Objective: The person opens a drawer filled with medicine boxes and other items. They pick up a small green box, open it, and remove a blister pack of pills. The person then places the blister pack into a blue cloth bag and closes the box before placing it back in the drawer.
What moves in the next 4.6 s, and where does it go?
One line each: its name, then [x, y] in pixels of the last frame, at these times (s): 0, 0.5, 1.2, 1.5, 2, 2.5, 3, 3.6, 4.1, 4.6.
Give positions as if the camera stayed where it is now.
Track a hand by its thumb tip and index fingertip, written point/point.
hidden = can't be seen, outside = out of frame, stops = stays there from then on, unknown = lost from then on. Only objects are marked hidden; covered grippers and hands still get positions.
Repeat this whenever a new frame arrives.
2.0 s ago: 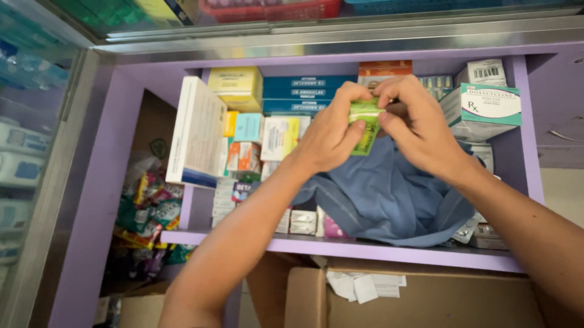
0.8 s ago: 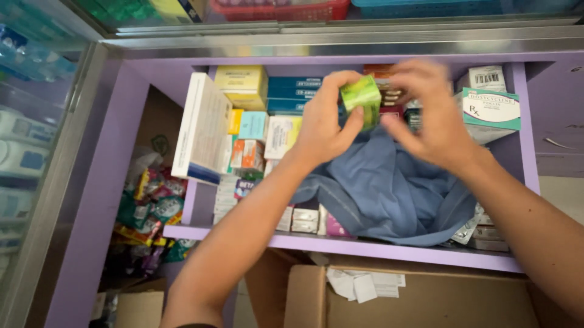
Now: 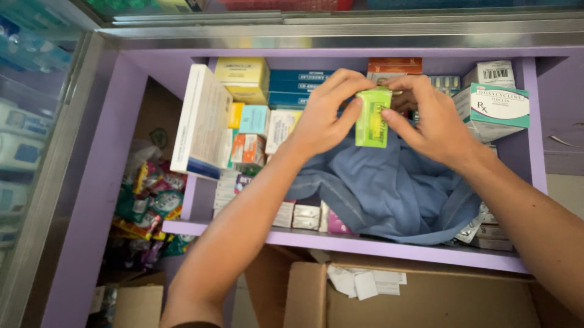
small green medicine box: [372, 118] [366, 121] [321, 87] [326, 99] [320, 112] [313, 159] [293, 190] [294, 202] [285, 201] hidden
blue cloth: [392, 190] [392, 190] [382, 186] [381, 187] [433, 161] [423, 160] stops
left hand: [359, 100]/[370, 84] [354, 98]/[365, 85] [302, 62]/[305, 54] [316, 74]/[316, 63] [315, 84]/[318, 75] [315, 150]/[321, 134] [293, 192]/[295, 175] [290, 205]/[283, 198] [286, 201]/[290, 194] [285, 196]/[287, 190]
right hand: [383, 115]/[395, 88] [390, 108]/[390, 87] [359, 170]/[353, 133] [369, 156]/[362, 144] [410, 110]/[408, 91] [333, 159]/[341, 121] [312, 197]/[315, 173] [306, 214]/[303, 195] [296, 223]/[291, 209] [297, 230]/[291, 204]

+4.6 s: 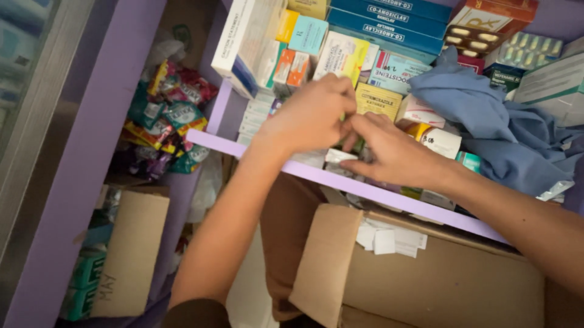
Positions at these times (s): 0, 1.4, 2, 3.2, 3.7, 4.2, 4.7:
blue cloth: [493, 123] [493, 123] [493, 123] [531, 83] [484, 107] [501, 50] [530, 53]
white medicine box with orange stripe: [340, 158] [517, 22] [523, 26] [486, 3] [485, 37] [444, 26] [452, 44]
left hand: [341, 127]/[345, 121] [539, 32]/outside [549, 55]/outside [531, 5]/outside [532, 4]/[520, 14] outside outside
right hand: [346, 168]/[345, 138] [577, 17]/outside [571, 43]/outside outside [533, 47]/[553, 3] [454, 101]/outside [477, 101]/outside

